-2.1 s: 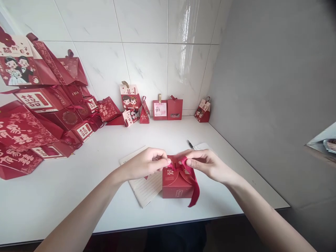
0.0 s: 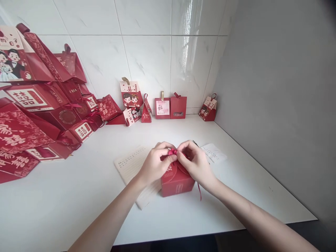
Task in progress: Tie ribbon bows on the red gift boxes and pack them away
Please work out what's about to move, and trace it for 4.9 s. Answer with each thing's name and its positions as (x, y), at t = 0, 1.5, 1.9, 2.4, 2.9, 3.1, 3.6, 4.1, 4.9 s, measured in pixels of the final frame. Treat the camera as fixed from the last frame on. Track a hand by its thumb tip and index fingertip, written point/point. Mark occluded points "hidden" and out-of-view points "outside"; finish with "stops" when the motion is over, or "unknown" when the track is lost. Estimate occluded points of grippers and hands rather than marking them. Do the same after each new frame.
red square gift box: (177, 178) (177, 178) (177, 178) (177, 178) (176, 170) stops
crimson satin ribbon: (173, 153) (175, 153) (175, 153) (175, 156) (175, 158) (174, 159) (174, 161) (180, 161) (181, 159)
left hand: (176, 153)/(177, 160) (172, 148)/(179, 151) (170, 150)/(175, 162) (167, 155)/(159, 165) (162, 157)/(152, 168) (161, 160)/(152, 169) (162, 164)/(162, 161) (176, 158)/(171, 161) (176, 159)/(178, 155)
right hand: (176, 152)/(177, 153) (181, 154)/(178, 157) (186, 152)/(180, 158) (190, 150)/(186, 156) (193, 151)/(191, 160) (191, 157)/(190, 165) (192, 160)/(189, 168) (189, 144)/(196, 158) (182, 139)/(186, 146)

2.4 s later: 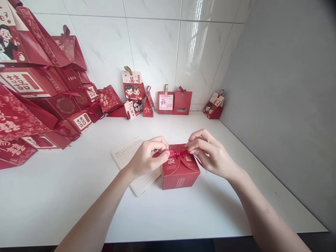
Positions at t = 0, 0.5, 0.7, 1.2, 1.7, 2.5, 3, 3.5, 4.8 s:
crimson satin ribbon: (177, 154) (178, 156) (177, 157) (177, 159) (182, 159) (183, 157) (185, 160) stops
left hand: (169, 152)/(160, 162) (163, 154)/(152, 166) (162, 157)/(152, 167) (163, 161)/(163, 158) (178, 156)/(173, 159) (178, 157)/(181, 152) (182, 162)/(190, 157) (182, 161)/(186, 158) (175, 158)/(164, 162)
right hand: (194, 148)/(189, 155) (197, 150)/(195, 159) (195, 156)/(194, 165) (195, 160)/(191, 168) (194, 142)/(200, 157) (187, 136)/(189, 144) (180, 140)/(185, 146) (192, 163)/(204, 175) (194, 164)/(206, 166)

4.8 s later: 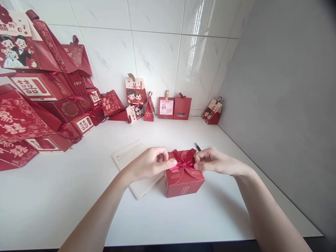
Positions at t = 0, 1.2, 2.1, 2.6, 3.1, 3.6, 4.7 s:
red square gift box: (183, 174) (184, 175) (183, 174) (173, 172) (174, 168) (175, 157) (169, 158)
crimson satin ribbon: (183, 164) (184, 163) (185, 160) (178, 159) (178, 156) (176, 146) (169, 152)
left hand: (176, 161)/(165, 165) (170, 166)/(162, 169) (172, 157)/(176, 153) (177, 162)/(174, 143) (172, 167)/(173, 139) (164, 145)/(168, 141) (167, 148)/(169, 148)
right hand: (194, 168)/(205, 169) (198, 167)/(206, 166) (195, 150)/(197, 155) (193, 172)/(194, 176) (194, 179)/(192, 181) (183, 171)/(183, 177) (171, 172)/(176, 185)

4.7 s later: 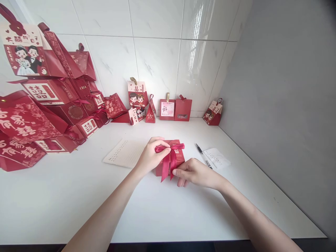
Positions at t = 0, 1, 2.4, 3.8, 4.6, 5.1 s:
red square gift box: (170, 158) (171, 159) (173, 159) (175, 160) (177, 159) (180, 158)
crimson satin ribbon: (170, 153) (172, 152) (173, 153) (176, 151) (178, 151) (181, 150)
left hand: (168, 148)/(170, 148) (168, 144)/(167, 141) (165, 143)/(161, 150) (166, 142)/(163, 151) (165, 141)/(164, 152) (174, 153)/(169, 153)
right hand: (172, 172)/(177, 184) (186, 142)/(190, 155) (185, 148)/(192, 155) (188, 147)/(193, 154) (190, 142)/(190, 143) (186, 168)/(190, 135)

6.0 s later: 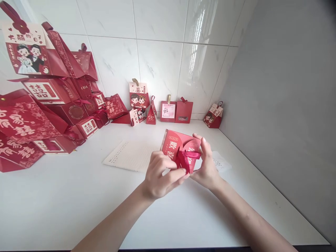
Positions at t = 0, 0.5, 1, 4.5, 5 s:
red square gift box: (181, 150) (182, 150) (187, 167) hidden hidden
crimson satin ribbon: (185, 157) (184, 154) (187, 129) hidden hidden
left hand: (184, 171)/(185, 172) (173, 156)/(172, 159) (160, 142)/(162, 148) unknown
right hand: (179, 167)/(204, 138) (180, 167)/(204, 138) (196, 150)/(179, 162) (155, 217)/(153, 203) (170, 196)/(165, 193)

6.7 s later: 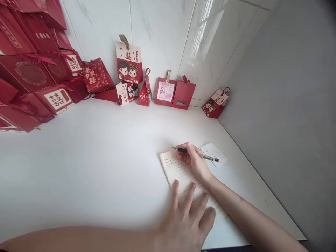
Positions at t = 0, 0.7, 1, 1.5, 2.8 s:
black and clear pen: (196, 154) (202, 153) (202, 153) (203, 152) (200, 170)
left hand: (214, 246)/(212, 208) (208, 224)/(211, 208) stops
right hand: (187, 142)/(179, 148) (179, 154)/(187, 161) (179, 154)/(188, 161) (179, 154)/(188, 161) (215, 113)/(213, 111)

